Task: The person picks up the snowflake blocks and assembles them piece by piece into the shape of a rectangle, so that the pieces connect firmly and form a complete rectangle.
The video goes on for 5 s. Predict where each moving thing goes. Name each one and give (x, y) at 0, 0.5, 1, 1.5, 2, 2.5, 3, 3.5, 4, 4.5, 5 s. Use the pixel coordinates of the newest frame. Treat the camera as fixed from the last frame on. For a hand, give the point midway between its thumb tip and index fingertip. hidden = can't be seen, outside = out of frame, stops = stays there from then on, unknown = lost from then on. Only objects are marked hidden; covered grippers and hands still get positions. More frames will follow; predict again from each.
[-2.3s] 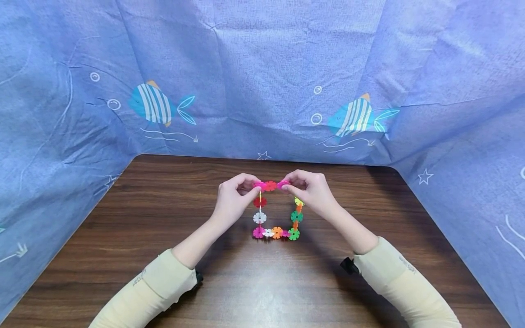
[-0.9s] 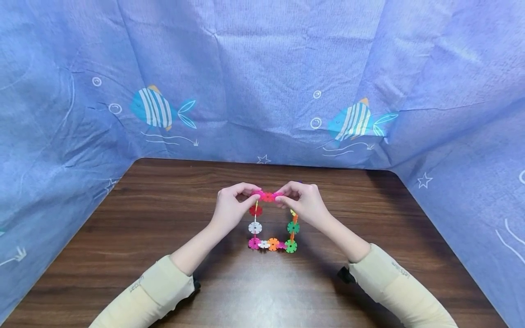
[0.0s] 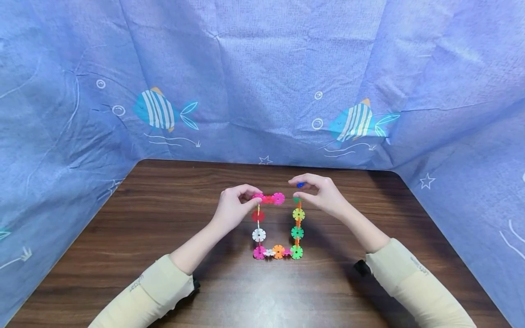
blue snowflake block: (301, 185) (301, 185) (301, 185) (301, 185) (302, 188) (304, 191) (305, 191) (305, 187) (303, 184) (295, 192) (289, 199)
right hand: (293, 190) (308, 183) (312, 185) (305, 187) (305, 191) (305, 191) (307, 192) (306, 188) (304, 184) (298, 193) (292, 202)

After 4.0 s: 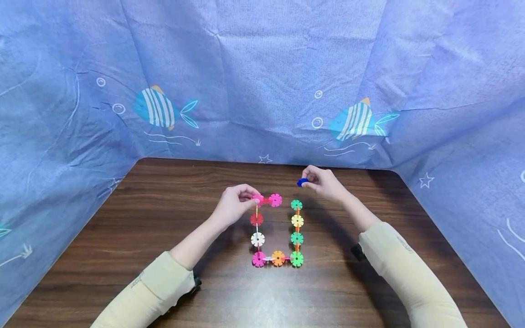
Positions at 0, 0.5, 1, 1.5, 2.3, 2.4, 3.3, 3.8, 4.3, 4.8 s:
blue snowflake block: (303, 182) (294, 190) (289, 198) (288, 201) (284, 203) (284, 203) (281, 201) (281, 200) stops
left hand: (259, 200) (260, 199) (260, 199) (264, 197) (270, 203) (270, 202) (268, 202) (268, 201) (266, 198) (268, 197)
right hand: (304, 183) (298, 192) (291, 200) (289, 202) (284, 205) (284, 206) (292, 205) (297, 207) (297, 202) (300, 195)

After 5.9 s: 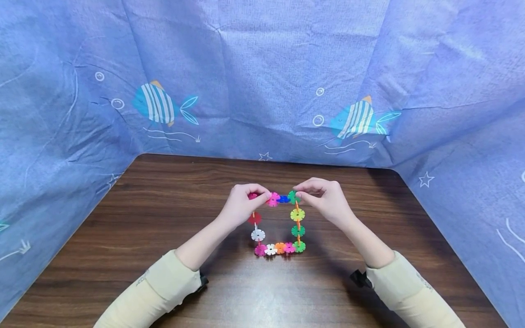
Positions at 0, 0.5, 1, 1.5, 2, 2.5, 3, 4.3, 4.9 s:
multicolored snowflake block frame: (277, 224) (275, 222) (276, 220) (274, 215) (267, 193) (262, 181) (268, 181) (277, 202) (275, 203)
blue snowflake block: (284, 199) (283, 195) (284, 194) (283, 192) (273, 170) (265, 156) (257, 160) (253, 191) (252, 191)
left hand: (271, 196) (271, 194) (273, 194) (275, 192) (265, 171) (254, 157) (248, 166) (251, 200) (249, 200)
right hand: (296, 193) (295, 191) (297, 190) (300, 188) (297, 200) (293, 201) (305, 193) (307, 185) (302, 189)

